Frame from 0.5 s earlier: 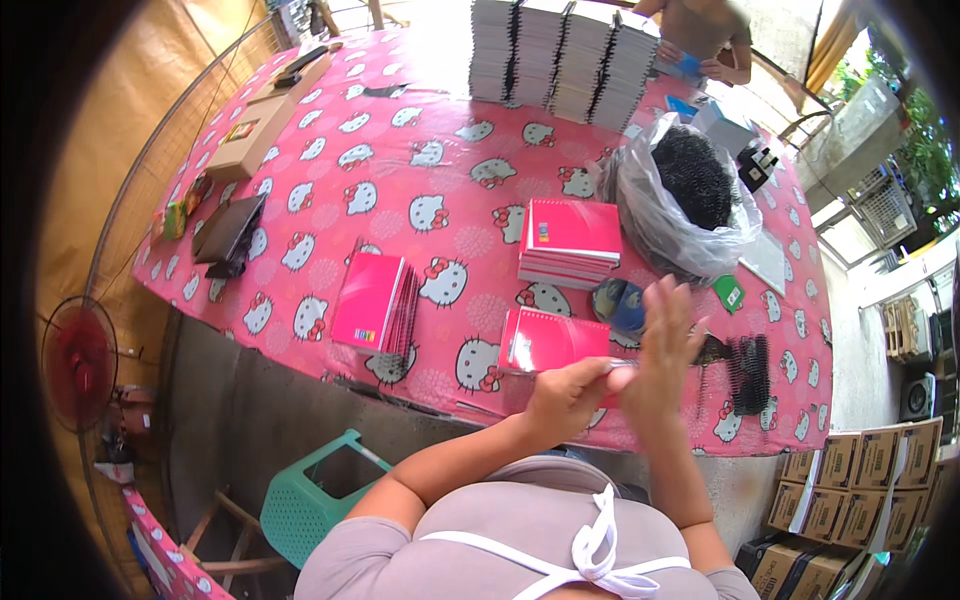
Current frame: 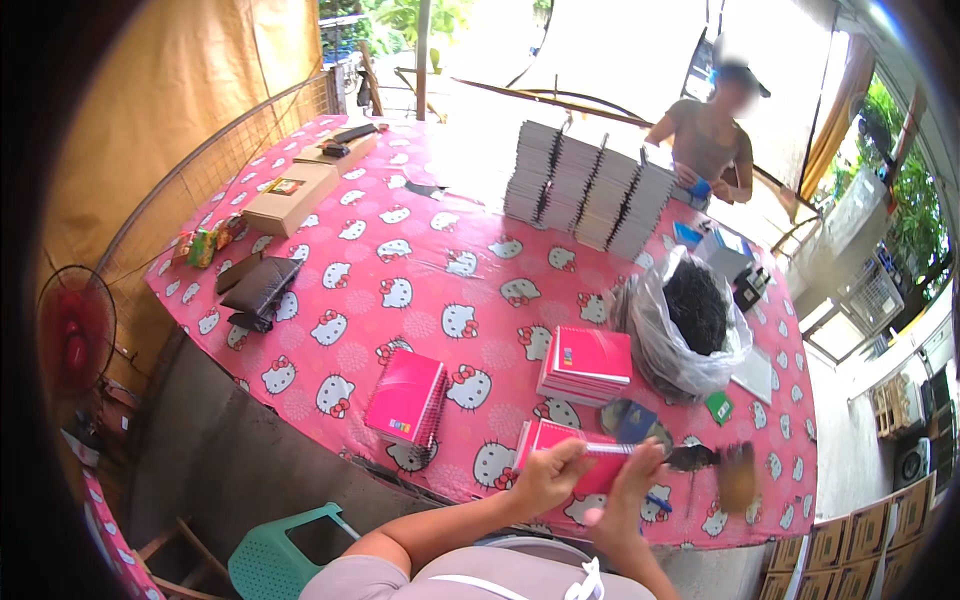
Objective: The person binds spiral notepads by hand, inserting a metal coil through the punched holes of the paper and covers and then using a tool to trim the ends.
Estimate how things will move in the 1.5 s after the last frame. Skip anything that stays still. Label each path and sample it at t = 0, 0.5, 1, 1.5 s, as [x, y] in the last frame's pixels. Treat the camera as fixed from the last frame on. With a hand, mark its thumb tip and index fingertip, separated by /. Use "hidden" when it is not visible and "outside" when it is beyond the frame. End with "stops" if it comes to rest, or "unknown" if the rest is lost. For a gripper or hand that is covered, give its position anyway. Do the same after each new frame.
pink notepad with punched holes: [597, 462] [576, 477] [553, 469] [531, 472]
left hand: [592, 465]/[594, 454] [565, 474]/[560, 467] [519, 454]/[521, 440] [495, 454]/[501, 443]
right hand: [586, 501]/[655, 434] [583, 468]/[659, 407] [603, 467]/[604, 456] [583, 495]/[578, 482]

